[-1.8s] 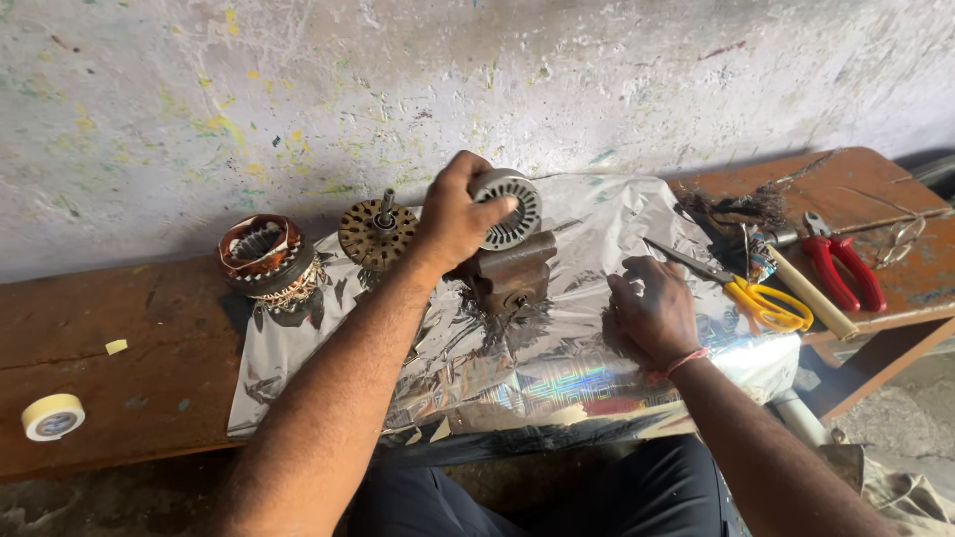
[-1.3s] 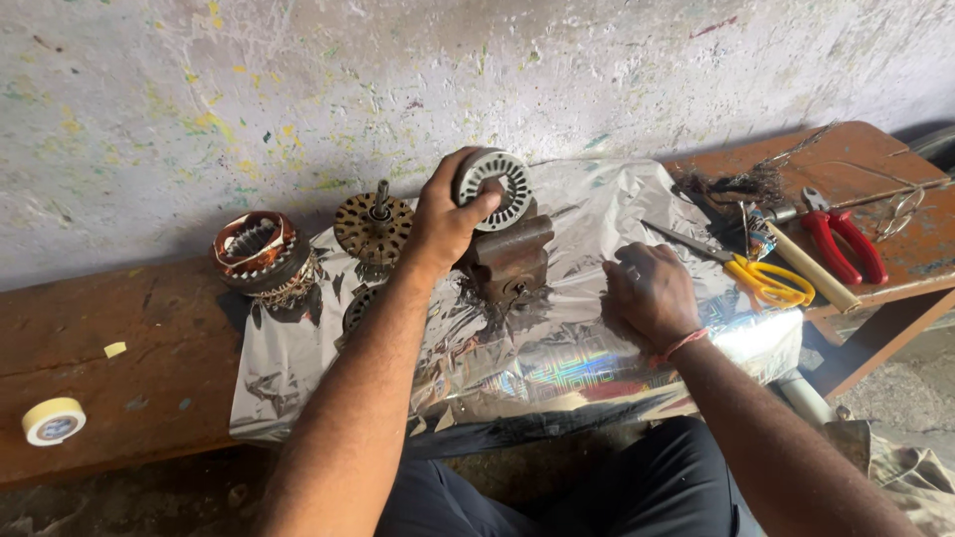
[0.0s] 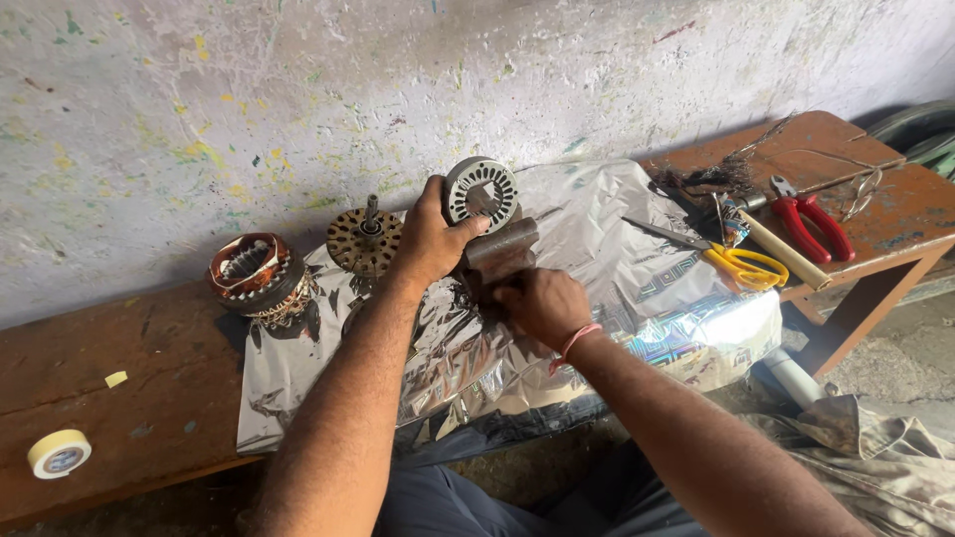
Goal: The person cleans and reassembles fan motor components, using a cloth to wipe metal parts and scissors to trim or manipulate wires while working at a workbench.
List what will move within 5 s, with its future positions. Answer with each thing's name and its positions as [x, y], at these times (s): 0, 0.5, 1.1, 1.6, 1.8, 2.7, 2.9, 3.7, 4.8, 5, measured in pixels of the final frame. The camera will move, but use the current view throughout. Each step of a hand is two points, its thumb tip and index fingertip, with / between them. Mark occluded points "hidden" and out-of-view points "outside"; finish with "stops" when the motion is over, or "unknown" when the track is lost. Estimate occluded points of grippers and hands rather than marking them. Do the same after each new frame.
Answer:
yellow-handled scissors: [718, 254] [718, 254] [718, 254] [718, 254] [718, 254] [681, 251] [677, 219] [529, 278] [607, 239] [603, 245]
right hand: [506, 292]/[516, 297] [506, 293]/[514, 293] [509, 295]/[518, 303] [510, 293]/[515, 297] [510, 289]/[519, 296] [695, 250]/[691, 238] [693, 224]/[680, 192] [557, 269]/[557, 256] [564, 247]/[561, 263] [560, 253]/[556, 273]

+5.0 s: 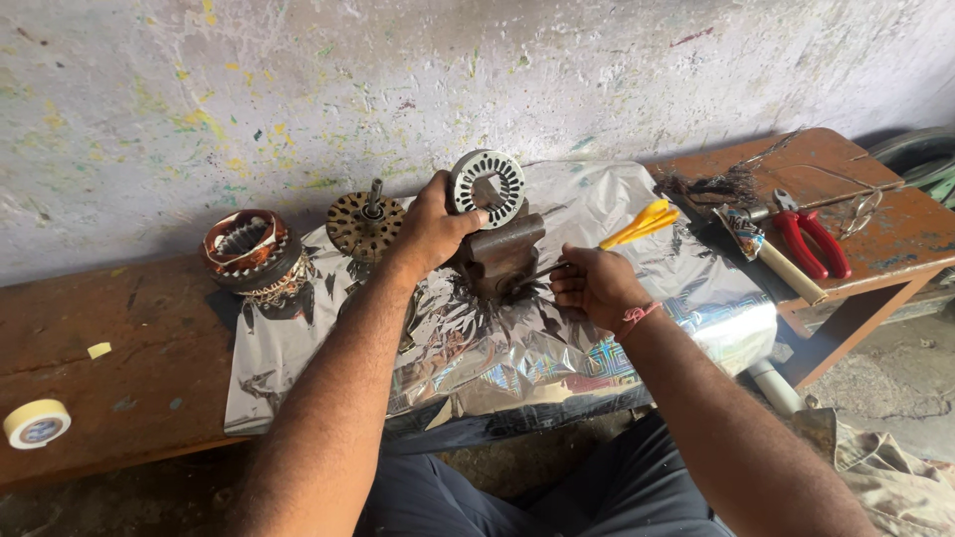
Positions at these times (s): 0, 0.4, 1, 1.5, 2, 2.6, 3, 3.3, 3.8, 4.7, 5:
yellow-handled scissors: [613, 240] [429, 303] [577, 307] [640, 224] [648, 217] [646, 256] [624, 261] [623, 261] [617, 232] [414, 351] [389, 331]
right hand: [565, 246]/[561, 266] [465, 307]/[463, 292] [538, 304]/[538, 299] [608, 227]/[614, 251] [652, 199]/[649, 199] [689, 244]/[679, 227] [664, 247]/[662, 238] [660, 242]/[654, 233] [632, 224]/[633, 210] [400, 372]/[369, 335] [387, 352]/[382, 327]

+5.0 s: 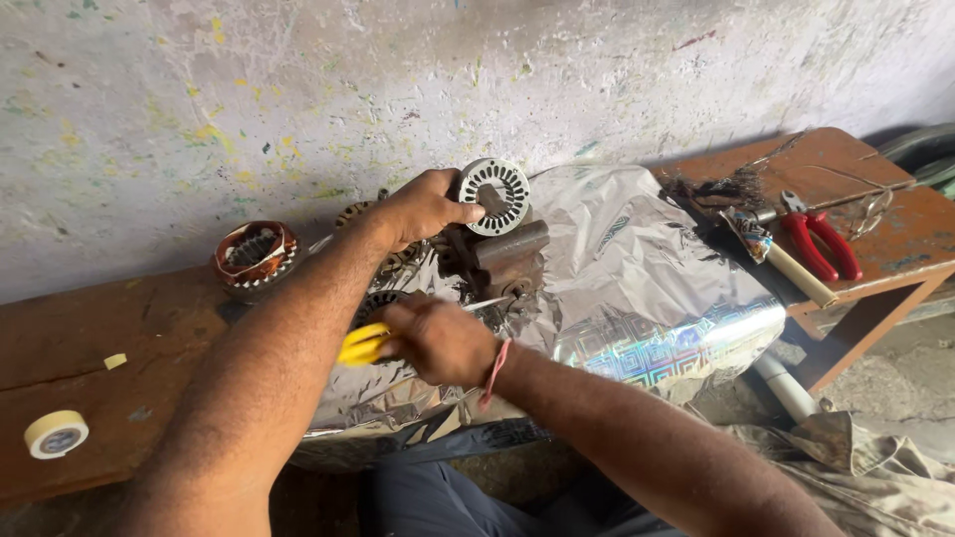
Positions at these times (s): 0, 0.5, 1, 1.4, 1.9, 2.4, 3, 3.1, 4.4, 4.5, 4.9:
grey slotted stator core: [492, 197] [489, 192] [534, 202] [591, 217] [588, 228] [585, 230] [579, 235] [579, 230] [489, 195] stops
yellow-handled scissors: [386, 337] [587, 224] [567, 236] stops
rusty metal bench vise: [506, 258] [506, 258] [506, 258] [488, 231] [494, 235] [495, 234] [493, 235] [491, 232] [499, 256] stops
left hand: [479, 212]/[477, 194] [480, 209]/[475, 193] [508, 221]/[499, 187] [507, 303]/[518, 277] [508, 314]/[508, 286] [508, 318]/[512, 284] [514, 298]/[509, 284] [512, 312]/[509, 287] [480, 189]/[463, 186] stops
right hand: [389, 357]/[384, 332] [578, 229]/[604, 204] [552, 197]/[546, 184] [614, 198]/[600, 210] [603, 207]/[594, 223] [598, 208]/[589, 226] [594, 211]/[585, 226] [595, 210]/[586, 224] [529, 167]/[538, 166] [541, 203]/[551, 210] [506, 196]/[531, 187]

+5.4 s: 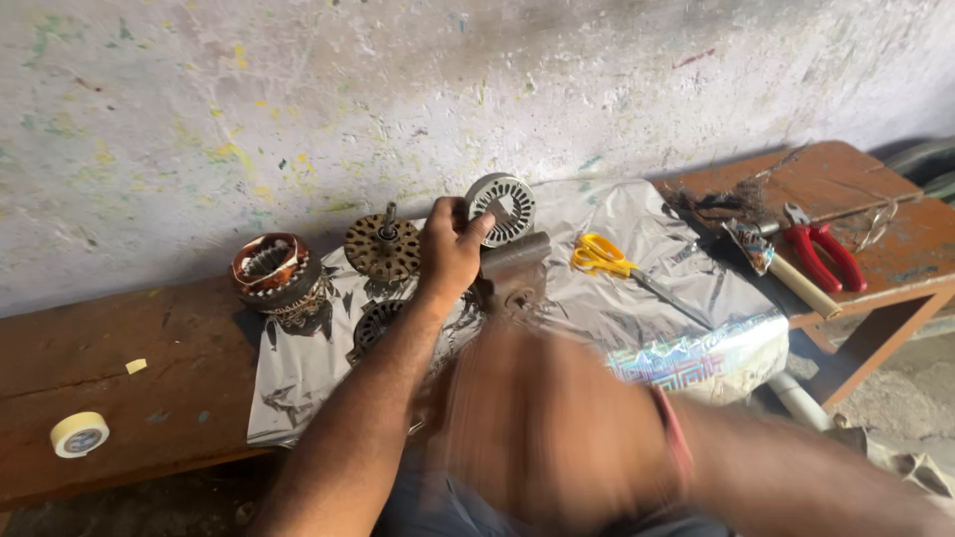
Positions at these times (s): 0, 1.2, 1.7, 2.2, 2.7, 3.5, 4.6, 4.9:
yellow-handled scissors: [625, 267] [625, 267] [625, 267] [625, 267] [625, 267] [625, 267] [582, 253] [563, 273]
right hand: [513, 329]/[528, 290] [525, 305]/[539, 307] [520, 304]/[538, 308] [516, 310]/[534, 302] [517, 307]/[533, 297] [524, 299]/[534, 304] [588, 260]/[586, 223] [577, 293]/[573, 240]

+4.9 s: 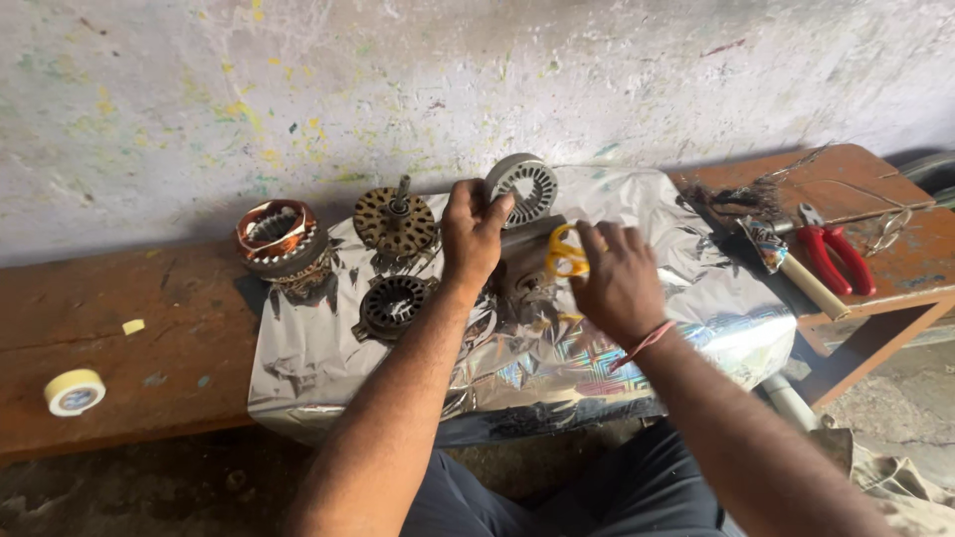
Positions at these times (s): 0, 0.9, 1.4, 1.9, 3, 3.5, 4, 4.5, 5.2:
grey slotted stator core: [522, 189] [518, 193] [518, 195] [517, 195] [518, 193] [512, 197] [516, 192] [536, 205] [529, 197]
yellow-handled scissors: [576, 260] [627, 298] [627, 298] [627, 298] [627, 298] [616, 296] [491, 399] [474, 387] [470, 385]
left hand: [510, 198]/[492, 191] [505, 199]/[489, 192] [503, 201]/[490, 190] [504, 200]/[492, 192] [504, 198]/[491, 191] [500, 201]/[485, 193] [504, 199]/[488, 193] [532, 213]/[516, 185] [544, 189]/[516, 190]
right hand: [587, 282]/[587, 226] [530, 305]/[538, 285] [524, 303]/[538, 288] [525, 291]/[540, 290] [528, 290]/[534, 290] [630, 281]/[616, 271] [506, 372]/[496, 356] [480, 380]/[477, 365] [477, 379]/[471, 351]

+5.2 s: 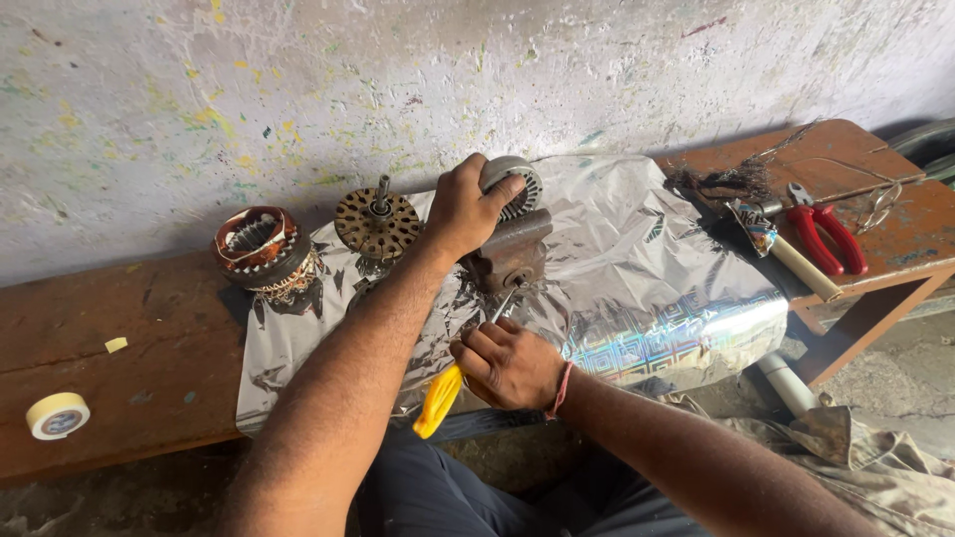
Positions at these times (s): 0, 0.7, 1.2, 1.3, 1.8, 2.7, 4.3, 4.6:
yellow-handled scissors: [451, 380] [450, 382] [445, 376] [445, 373] [444, 374] [426, 326] [616, 224] [635, 218]
left hand: [522, 180]/[496, 182] [513, 174]/[495, 183] [512, 175]/[493, 184] [512, 176]/[493, 185] [513, 176]/[493, 188] [518, 176]/[512, 183] [499, 173]/[505, 177] [494, 172]/[499, 181]
right hand: [463, 375]/[455, 346] [463, 380]/[454, 347] [460, 371]/[455, 343] [460, 367]/[455, 343] [461, 370]/[454, 342] [449, 329]/[456, 309] [575, 241]/[571, 238] [589, 227]/[600, 224]

